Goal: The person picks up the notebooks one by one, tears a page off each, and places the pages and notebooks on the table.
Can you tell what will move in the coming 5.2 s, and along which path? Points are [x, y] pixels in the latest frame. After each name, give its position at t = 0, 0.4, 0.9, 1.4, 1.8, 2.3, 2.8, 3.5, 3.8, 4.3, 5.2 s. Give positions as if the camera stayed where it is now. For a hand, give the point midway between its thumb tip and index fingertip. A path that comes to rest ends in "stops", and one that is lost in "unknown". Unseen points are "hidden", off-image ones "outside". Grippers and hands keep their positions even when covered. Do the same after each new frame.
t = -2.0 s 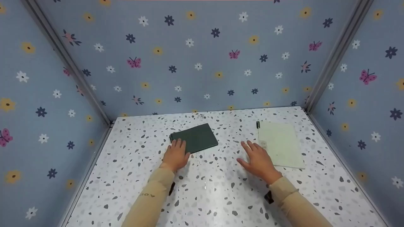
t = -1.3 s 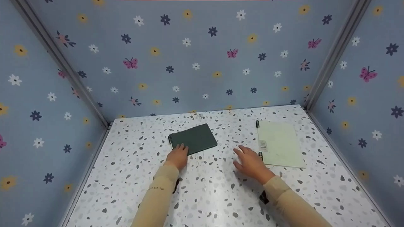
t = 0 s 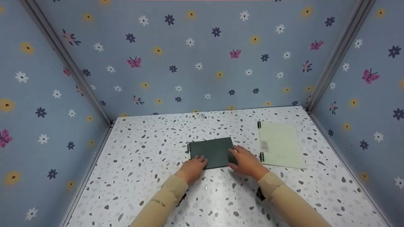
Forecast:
dark green spiral notebook: [212, 153] [222, 163] [223, 165] [223, 165] [223, 165] [223, 163] [222, 161] [218, 162] [217, 162] [204, 163] [200, 166]
left hand: [200, 162] [208, 171] [206, 172] [201, 168] [202, 167] [202, 167] [204, 153] [212, 148] [210, 148] [181, 143] [148, 166]
right hand: [224, 154] [227, 160] [229, 162] [235, 163] [236, 162] [237, 152] [229, 141] [216, 137] [218, 135] [224, 150] [227, 164]

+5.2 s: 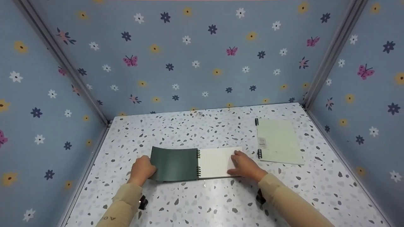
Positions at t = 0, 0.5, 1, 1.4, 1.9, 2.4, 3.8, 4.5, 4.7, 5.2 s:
left hand: [147, 164] [149, 167] [164, 152] [184, 152] [186, 154] stops
right hand: [225, 161] [225, 161] [222, 154] [219, 154] [221, 155] [221, 155] [225, 143] [233, 148] [235, 149] [233, 154]

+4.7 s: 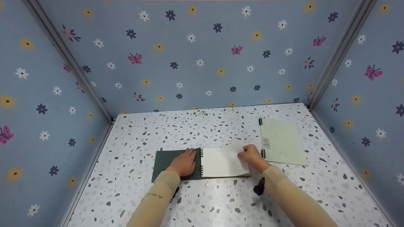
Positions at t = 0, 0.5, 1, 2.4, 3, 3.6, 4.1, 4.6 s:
white notebook page: [225, 161] [226, 161] [224, 164] [226, 167] [227, 167] [228, 168] [230, 168] [232, 167]
right hand: [238, 149] [236, 153] [236, 161] [237, 164] [237, 167] [239, 170] [241, 170] [242, 170]

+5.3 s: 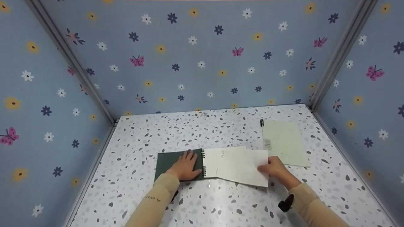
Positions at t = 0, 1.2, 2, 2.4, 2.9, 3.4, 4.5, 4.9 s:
dark green spiral notebook: [203, 164] [201, 153] [200, 153] [201, 154] [201, 153] [200, 153] [201, 150] [205, 149]
white notebook page: [243, 166] [233, 185] [228, 187] stops
left hand: [195, 159] [197, 156] [189, 155] [170, 151] [165, 155] [163, 154] [165, 130] [183, 123]
right hand: [254, 164] [242, 178] [241, 179] [242, 167] [232, 154] [230, 159] [230, 159] [225, 148]

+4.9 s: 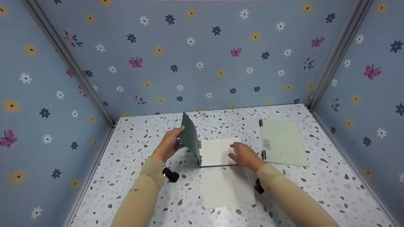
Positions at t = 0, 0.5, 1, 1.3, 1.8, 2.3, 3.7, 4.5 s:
dark green spiral notebook: [204, 149] [218, 147] [221, 147] [222, 150] [222, 151] [222, 151] [173, 150] [165, 151]
pale green spiral notebook: [283, 143] [283, 143] [283, 143] [283, 143] [283, 143] [283, 143] [281, 141] [266, 139]
left hand: [181, 124] [198, 129] [201, 150] [202, 158] [202, 161] [208, 161] [159, 158] [164, 156]
right hand: [224, 148] [218, 128] [233, 139] [238, 148] [239, 151] [239, 153] [272, 146] [260, 145]

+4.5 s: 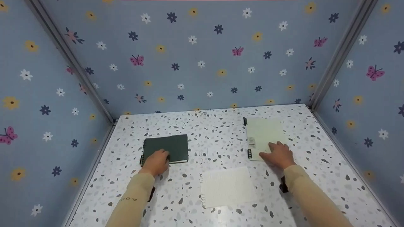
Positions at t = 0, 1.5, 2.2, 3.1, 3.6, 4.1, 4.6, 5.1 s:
pale green spiral notebook: [267, 139] [229, 147] [228, 149] [228, 146] [227, 144] [224, 144] [222, 145] [214, 147]
left hand: [164, 155] [211, 165] [208, 166] [207, 166] [213, 161] [222, 149] [214, 139] [191, 133]
right hand: [260, 145] [231, 154] [237, 154] [241, 148] [237, 138] [225, 134] [230, 133] [233, 147]

